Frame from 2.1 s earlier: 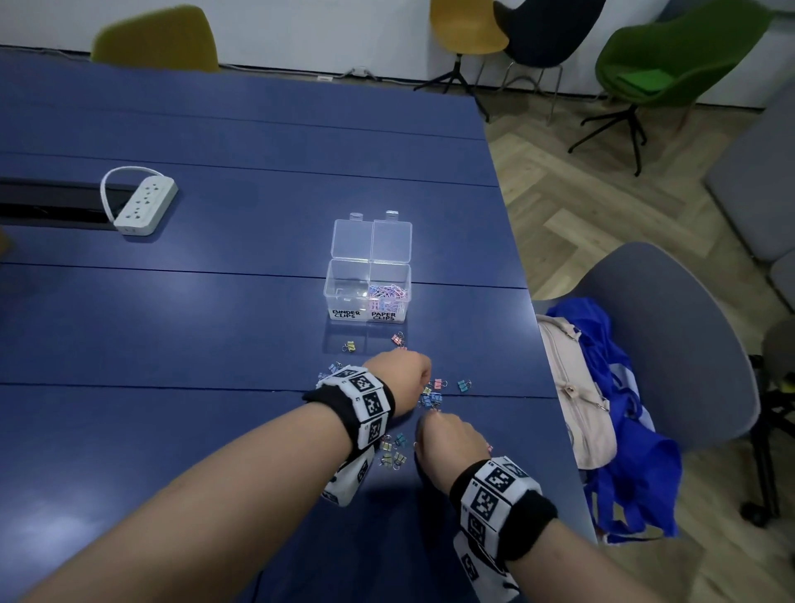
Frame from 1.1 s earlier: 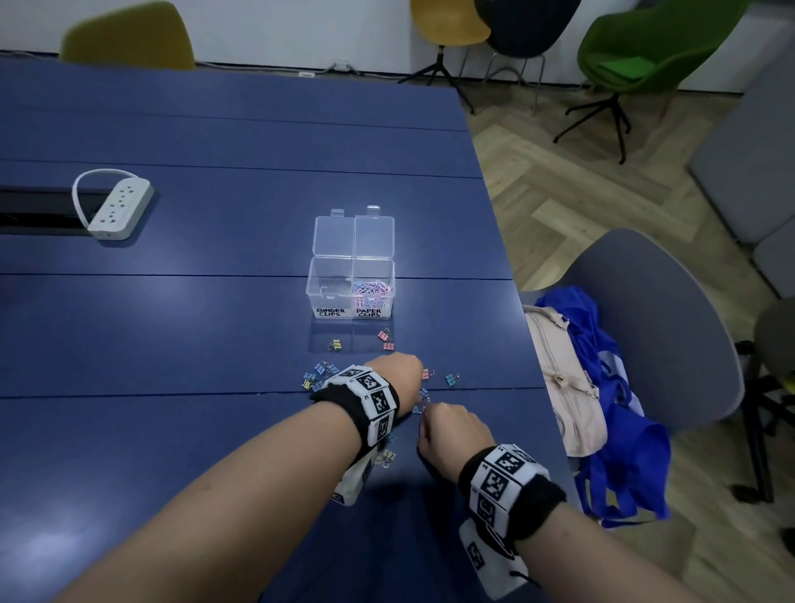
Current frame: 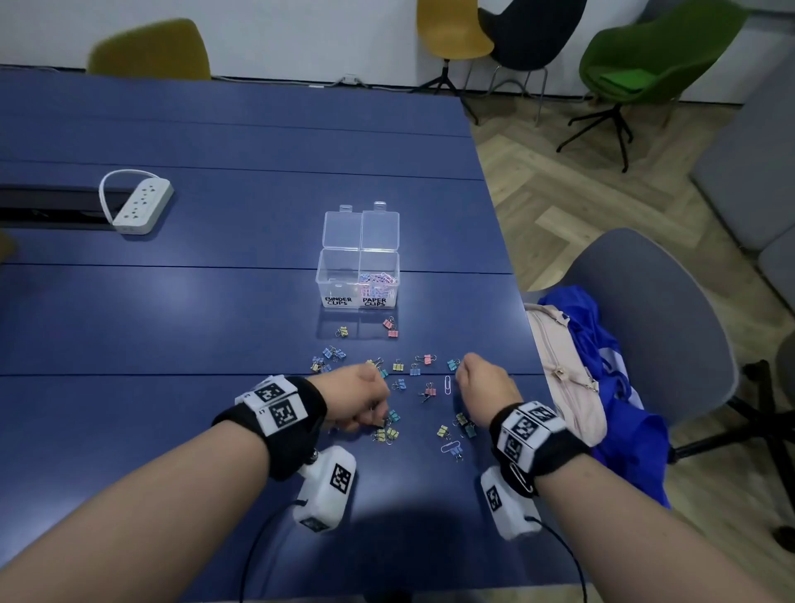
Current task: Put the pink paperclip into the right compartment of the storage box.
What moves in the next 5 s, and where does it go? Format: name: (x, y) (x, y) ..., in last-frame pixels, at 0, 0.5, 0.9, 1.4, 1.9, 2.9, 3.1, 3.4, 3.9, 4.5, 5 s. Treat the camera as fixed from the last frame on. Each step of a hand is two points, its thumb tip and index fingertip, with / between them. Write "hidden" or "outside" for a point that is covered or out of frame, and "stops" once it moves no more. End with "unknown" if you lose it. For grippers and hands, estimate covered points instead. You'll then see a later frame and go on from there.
pink paperclip: (450, 446) (450, 446) (442, 428) (432, 405) hidden hidden hidden hidden hidden hidden hidden
bunch of colorful binder clips: (386, 430) (386, 430) (386, 430) (386, 430) (386, 430) (386, 430) (386, 430) (383, 417) (388, 415) (380, 392) (373, 372)
left hand: (380, 393)/(382, 396) (435, 423)/(433, 434) (438, 445)/(432, 432) (422, 408)/(413, 414) (362, 267)/(359, 272) (388, 244)/(392, 250) (387, 256)/(391, 263) (388, 427)/(395, 398) (393, 433)/(398, 395) (378, 398)/(394, 403) (364, 369)/(372, 367)
right hand: (464, 369)/(467, 381) (446, 381)/(453, 381) (464, 369)/(473, 386) (463, 390)/(459, 391) (384, 241)/(378, 240) (403, 269)/(407, 268) (429, 305)/(435, 298) (457, 450)/(480, 399) (426, 440)/(438, 399) (415, 393)/(405, 389) (413, 373)/(409, 378)

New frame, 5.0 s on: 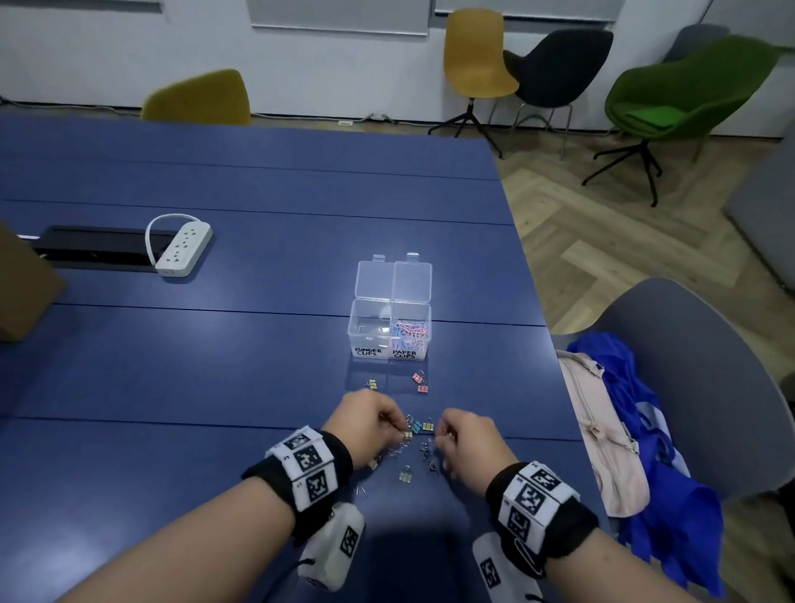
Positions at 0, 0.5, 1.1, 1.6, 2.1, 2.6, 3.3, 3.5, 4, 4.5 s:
bunch of colorful binder clips: (405, 435) (389, 385) (372, 332) stops
bunch of blue binder clips: (357, 414) (357, 414) (357, 414) (364, 415) (360, 411) (362, 303) hidden hidden hidden hidden
left hand: (395, 432)/(404, 431) (363, 306)/(371, 303) (358, 366)/(367, 363) (358, 422)/(372, 408) (358, 414)/(365, 410) (371, 310)/(365, 303) (371, 449)/(365, 417) (374, 520)/(373, 447) (376, 454)/(376, 452) (344, 366)/(351, 375)
right hand: (446, 438)/(441, 444) (375, 311)/(371, 309) (486, 405)/(476, 388) (461, 432)/(443, 416) (441, 426)/(434, 421) (413, 358)/(415, 354) (440, 454)/(427, 410) (428, 492)/(432, 431) (429, 450)/(423, 443) (430, 400)/(427, 401)

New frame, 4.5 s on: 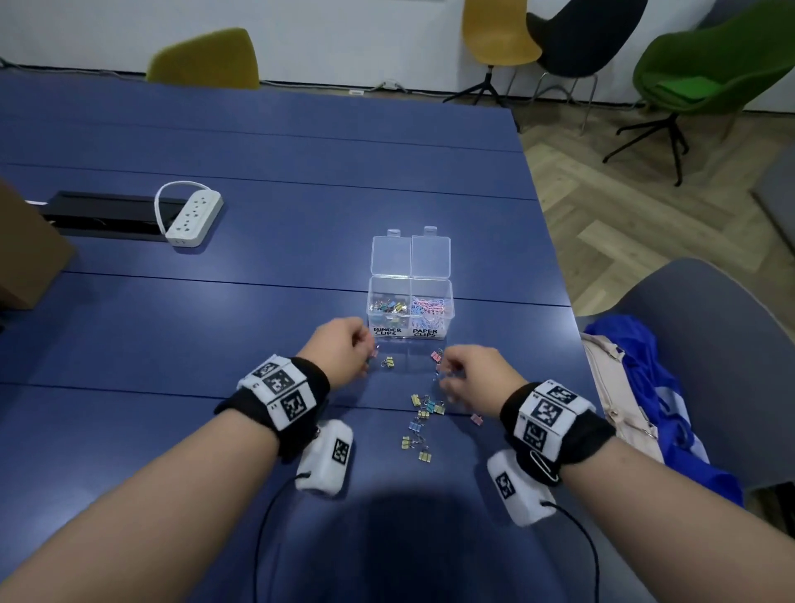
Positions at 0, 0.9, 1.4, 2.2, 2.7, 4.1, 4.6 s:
left hand: (363, 342)/(370, 351) (397, 375)/(400, 353) (407, 443)/(425, 387) (405, 396)/(409, 398) (378, 415)/(383, 416) (441, 484)/(434, 415) (424, 444)/(419, 439)
right hand: (451, 380)/(449, 381) (454, 357)/(438, 355) (480, 426)/(444, 388) (467, 414)/(460, 417) (460, 421)/(439, 409) (394, 274)/(390, 278) (446, 316)/(435, 314)

